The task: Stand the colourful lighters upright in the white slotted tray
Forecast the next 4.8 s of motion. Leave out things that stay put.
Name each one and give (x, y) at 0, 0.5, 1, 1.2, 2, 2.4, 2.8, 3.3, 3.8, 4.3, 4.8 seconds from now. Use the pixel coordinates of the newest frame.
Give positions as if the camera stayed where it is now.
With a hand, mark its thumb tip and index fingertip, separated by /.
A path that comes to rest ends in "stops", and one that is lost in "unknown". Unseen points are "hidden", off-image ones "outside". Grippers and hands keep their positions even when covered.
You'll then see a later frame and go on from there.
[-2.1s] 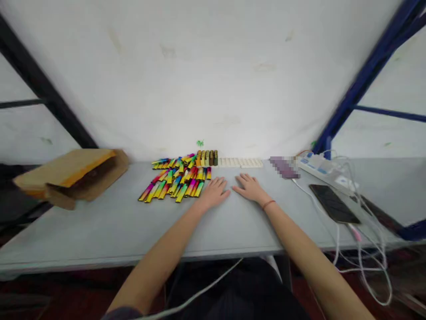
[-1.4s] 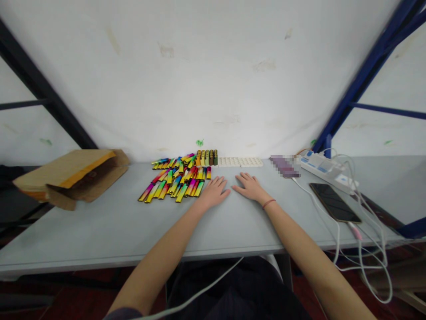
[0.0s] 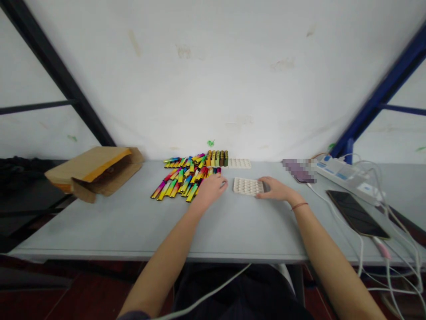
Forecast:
white slotted tray: (248, 187) (248, 186) (248, 185) (248, 185) (248, 185) (244, 187) (240, 189) (244, 190) stops
magenta and gold lighter: (220, 175) (223, 177) (225, 179) (227, 178) (221, 181) (220, 180) (219, 179) (250, 176) stops
left hand: (226, 184)/(226, 185) (222, 176)/(223, 176) (224, 181)/(226, 176) (225, 181)/(227, 180) (217, 168)/(221, 183) (216, 169)/(220, 183) (217, 167)/(222, 181) (250, 175)/(251, 173) (251, 179)/(252, 175) (251, 179)/(252, 173) (244, 180)/(244, 171)
right hand: (257, 196)/(255, 183) (256, 195)/(254, 182) (255, 195)/(255, 182) (255, 194)/(255, 182) (255, 193)/(255, 182) (252, 196)/(252, 182) (248, 200)/(249, 182) stops

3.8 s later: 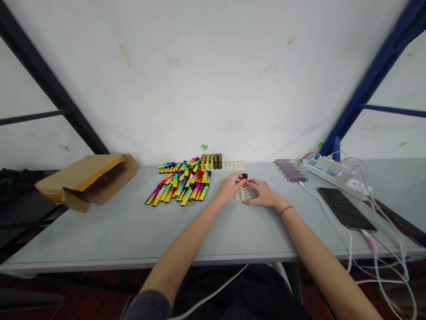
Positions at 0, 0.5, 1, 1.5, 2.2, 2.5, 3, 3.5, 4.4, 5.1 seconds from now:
pale pink and gold lighter: hidden hidden hidden hidden (206, 172) (212, 177) (211, 179) (212, 179) (238, 181) (244, 182)
left hand: (245, 181)/(246, 177) (245, 181)/(246, 175) (238, 181)/(238, 173) (208, 175)/(210, 176) (210, 167)/(211, 167) (208, 163)/(215, 174) (209, 171)/(212, 179) (210, 172)/(213, 180) (243, 181)/(244, 177) (246, 182)/(248, 177)

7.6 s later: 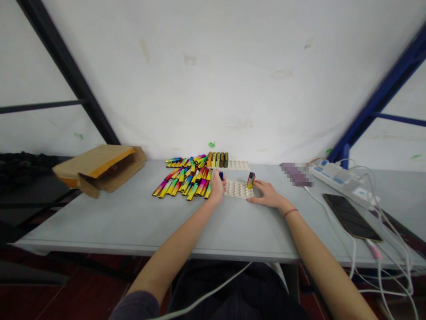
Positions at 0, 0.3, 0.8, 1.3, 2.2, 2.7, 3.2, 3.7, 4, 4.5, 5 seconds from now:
blue and gold lighter: (221, 177) (222, 178) (237, 179) (248, 183) stops
green and gold lighter: hidden hidden hidden hidden (215, 183) (221, 175) (221, 179) (221, 178) (221, 177) (236, 179) (250, 187)
left hand: (219, 168)/(222, 178) (219, 172)/(222, 179) (241, 177)/(241, 176) (249, 185)/(251, 179) (218, 186)/(218, 186) (219, 165)/(221, 169) (219, 163)/(224, 176) (219, 171)/(223, 179) (219, 170)/(222, 179) (240, 178)/(240, 178) (250, 190)/(252, 183)

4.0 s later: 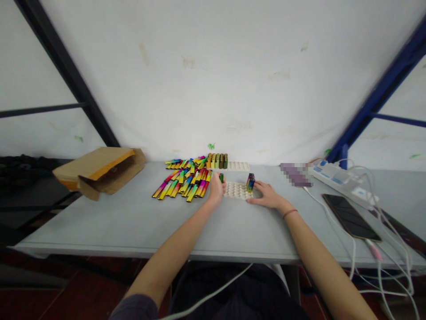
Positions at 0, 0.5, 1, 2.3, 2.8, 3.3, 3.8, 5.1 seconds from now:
green and gold lighter: (221, 179) (236, 180) (250, 188) (250, 188) (250, 188) (250, 188) (250, 188) hidden
silvery gold lighter: hidden hidden hidden (217, 174) (222, 178) (219, 178) (218, 177) (251, 190)
left hand: (219, 171)/(222, 180) (239, 180)/(239, 179) (250, 191)/(252, 184) (219, 175)/(219, 178) (220, 165)/(226, 179) (217, 169)/(220, 179) (216, 171)/(218, 179) (252, 190)/(254, 185)

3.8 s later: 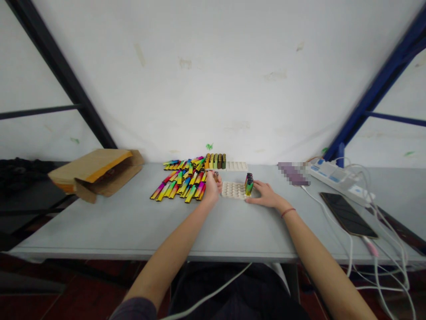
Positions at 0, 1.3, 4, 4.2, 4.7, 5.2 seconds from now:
silvery gold lighter: (216, 178) (249, 190) stops
red and gold lighter: hidden hidden (221, 177) (226, 175) (239, 180) (242, 180)
left hand: (214, 171)/(217, 180) (250, 190)/(252, 185) (219, 170)/(221, 174) (230, 173)/(230, 173) (241, 180)/(243, 177) (235, 178)/(239, 173)

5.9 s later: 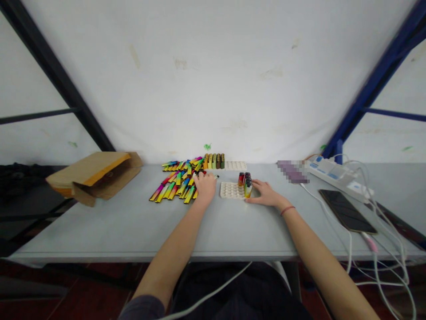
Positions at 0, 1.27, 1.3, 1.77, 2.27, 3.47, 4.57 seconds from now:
gold lighter with black top: (214, 177) (216, 177) (216, 177) (215, 178) hidden (241, 182) (241, 182)
left hand: (215, 178)/(214, 178) (213, 170)/(216, 179) stops

